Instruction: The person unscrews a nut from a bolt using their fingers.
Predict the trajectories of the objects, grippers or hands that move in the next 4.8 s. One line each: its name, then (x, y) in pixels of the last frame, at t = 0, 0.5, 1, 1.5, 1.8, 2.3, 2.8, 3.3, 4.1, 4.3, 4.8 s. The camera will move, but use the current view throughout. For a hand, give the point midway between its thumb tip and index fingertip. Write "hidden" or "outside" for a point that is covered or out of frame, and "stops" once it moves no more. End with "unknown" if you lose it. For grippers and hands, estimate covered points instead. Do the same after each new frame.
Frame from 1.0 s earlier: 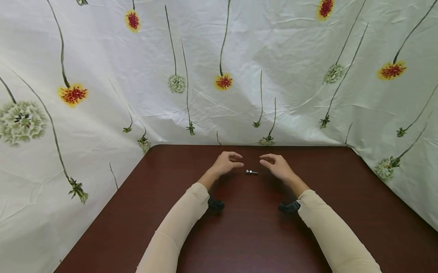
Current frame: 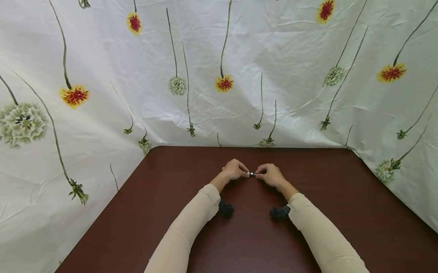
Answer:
metal bolt: (253, 174) (253, 168) (253, 159) (253, 151) stops
small silver nut: (251, 174) (251, 168) (250, 159) (253, 151) stops
left hand: (240, 174) (243, 169) (243, 158) (242, 151) stops
right hand: (246, 175) (249, 169) (249, 159) (248, 151) (247, 153) stops

